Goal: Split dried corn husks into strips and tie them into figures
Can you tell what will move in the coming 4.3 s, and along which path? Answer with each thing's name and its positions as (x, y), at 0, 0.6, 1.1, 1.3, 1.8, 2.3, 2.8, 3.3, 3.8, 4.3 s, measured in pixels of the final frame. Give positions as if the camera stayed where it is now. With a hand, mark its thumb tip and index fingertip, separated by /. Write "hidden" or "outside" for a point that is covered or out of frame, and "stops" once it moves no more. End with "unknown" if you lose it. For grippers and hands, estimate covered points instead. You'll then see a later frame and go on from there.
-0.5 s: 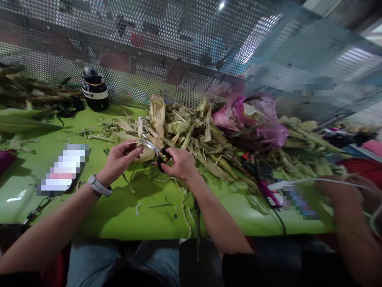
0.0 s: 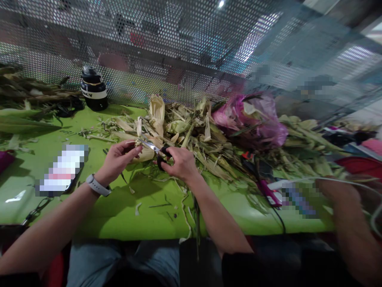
black-handled scissors: (157, 151) (161, 146) (165, 157) (165, 157) (165, 157) (163, 153) (172, 143) (172, 143) (158, 157) (158, 157)
small corn husk piece: (138, 142) (140, 145) (145, 153) (145, 154) (144, 153) (144, 147) (156, 158) (150, 149) (138, 145) (140, 147)
left hand: (143, 150)/(143, 147) (143, 152)/(143, 149) (147, 160)/(147, 160) (146, 160)/(145, 160) (144, 159)/(143, 159) (145, 151)/(144, 153) (155, 162)/(152, 170) (148, 153)/(147, 158) (142, 149)/(141, 147) (145, 152)/(144, 152)
right hand: (160, 161)/(163, 154) (163, 159)/(167, 156) (164, 170)/(169, 168) (163, 169)/(169, 168) (162, 168)/(168, 167) (162, 165)/(169, 165) (164, 158)/(164, 150) (157, 164)/(158, 150) (154, 170)/(158, 167) (154, 169)/(161, 168)

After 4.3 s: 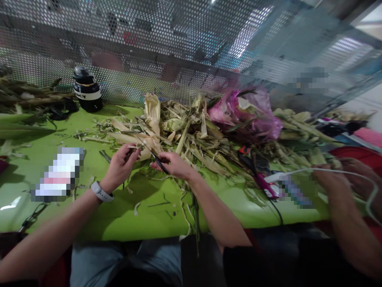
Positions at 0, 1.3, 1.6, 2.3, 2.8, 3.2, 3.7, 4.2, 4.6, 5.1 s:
black-handled scissors: (155, 156) (156, 167) (164, 156) (147, 170) (147, 171) (148, 179) (151, 158) (152, 155) (152, 154) (156, 151)
small corn husk piece: (136, 147) (125, 141) (123, 139) (132, 147) (132, 150) (132, 144) (126, 142) stops
left hand: (141, 152)/(140, 153) (127, 140)/(124, 139) (128, 141)/(121, 137) (136, 151)/(131, 145) (137, 152)/(134, 147) (137, 150)/(131, 145) (131, 145)/(124, 142) (135, 149)/(129, 144) stops
right hand: (151, 169)/(158, 168) (158, 173)/(161, 170) (164, 169)/(169, 167) (147, 186)/(153, 181) (147, 185)/(153, 181) (149, 194)/(154, 186) (149, 168)/(154, 171) (151, 161)/(153, 170) (151, 162)/(154, 170) (151, 159)/(157, 164)

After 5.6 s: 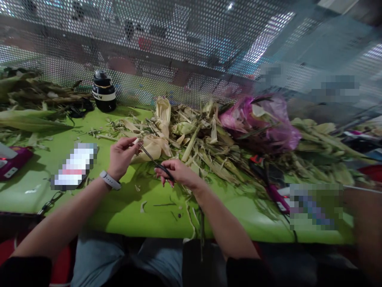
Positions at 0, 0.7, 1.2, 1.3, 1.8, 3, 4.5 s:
black-handled scissors: (155, 163) (155, 165) (156, 165) (156, 165) (156, 165) (161, 178) (158, 179)
small corn husk piece: (137, 143) (143, 148) (143, 148) (144, 147) (144, 148) (141, 145) (167, 157)
left hand: (142, 144)/(139, 141) (147, 149)/(145, 145) (147, 149)/(145, 145) (147, 149)/(145, 146) (147, 150)/(145, 147) (143, 145)/(141, 141) (163, 171)/(163, 171)
right hand: (155, 173)/(159, 177) (151, 176)/(160, 178) (152, 175)/(161, 176) (153, 174)/(161, 176) (153, 175)/(161, 177) (164, 185)/(162, 173) (176, 146)/(172, 149)

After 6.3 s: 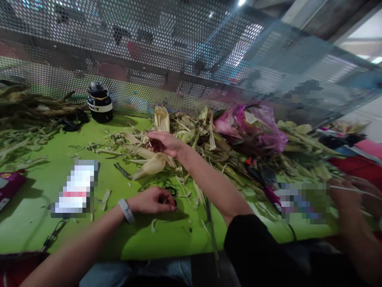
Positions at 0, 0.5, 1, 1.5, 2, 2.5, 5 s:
pale corn husk bundle: (155, 164) (155, 164) (154, 161) (169, 148) (158, 172) (153, 165) (155, 169)
left hand: (178, 211)/(174, 211) (178, 211)/(173, 210) (181, 221)/(177, 219) (162, 169)/(159, 164) (155, 164)/(160, 168) (150, 157)/(153, 163) (161, 167)/(156, 168)
right hand: (145, 134)/(147, 139) (153, 117)/(147, 128) (159, 172)/(154, 167) (187, 151)/(188, 150) (178, 167)/(172, 176) (169, 176)/(162, 161) unknown

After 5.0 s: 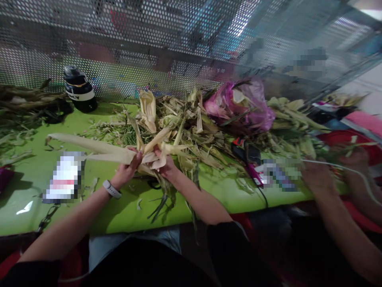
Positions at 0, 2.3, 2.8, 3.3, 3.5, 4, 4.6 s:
pale corn husk bundle: (136, 156) (140, 170) (124, 163) (134, 126) (137, 112) (125, 125) (125, 125)
single corn husk leaf: hidden (166, 166) (167, 167) (176, 143) (175, 140) (155, 141) (125, 143)
left hand: (141, 155)/(137, 155) (152, 173)/(156, 171) (131, 161)/(131, 164) unknown

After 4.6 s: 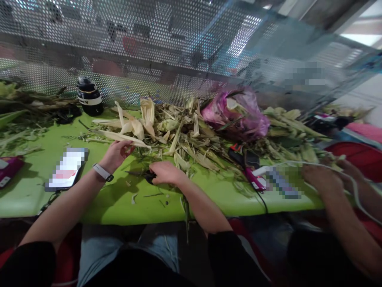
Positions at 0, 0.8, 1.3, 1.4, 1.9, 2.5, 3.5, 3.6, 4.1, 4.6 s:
black-handled scissors: (146, 175) (144, 152) (146, 149) (146, 148) (146, 150) (150, 146) hidden hidden hidden hidden
single corn husk leaf: (125, 140) (116, 136) (119, 140) (119, 141) (120, 141) (118, 141) (141, 151) (145, 154) (148, 146) (151, 149)
left hand: (131, 142)/(128, 140) (119, 132)/(123, 135) (126, 136)/(130, 139) (127, 137)/(130, 140) (128, 136)/(130, 139) (128, 137)/(129, 139) (151, 166)/(148, 153) (151, 167)/(150, 152) (141, 151)/(141, 142) (147, 155)/(141, 143)
right hand: (154, 180)/(154, 175) (141, 161)/(149, 157) (142, 158)/(149, 155) (142, 158)/(149, 156) (142, 157)/(150, 157) (146, 150)/(154, 154) (146, 158)/(150, 153) (145, 155)/(150, 158) (152, 147)/(156, 152) (146, 153)/(152, 145)

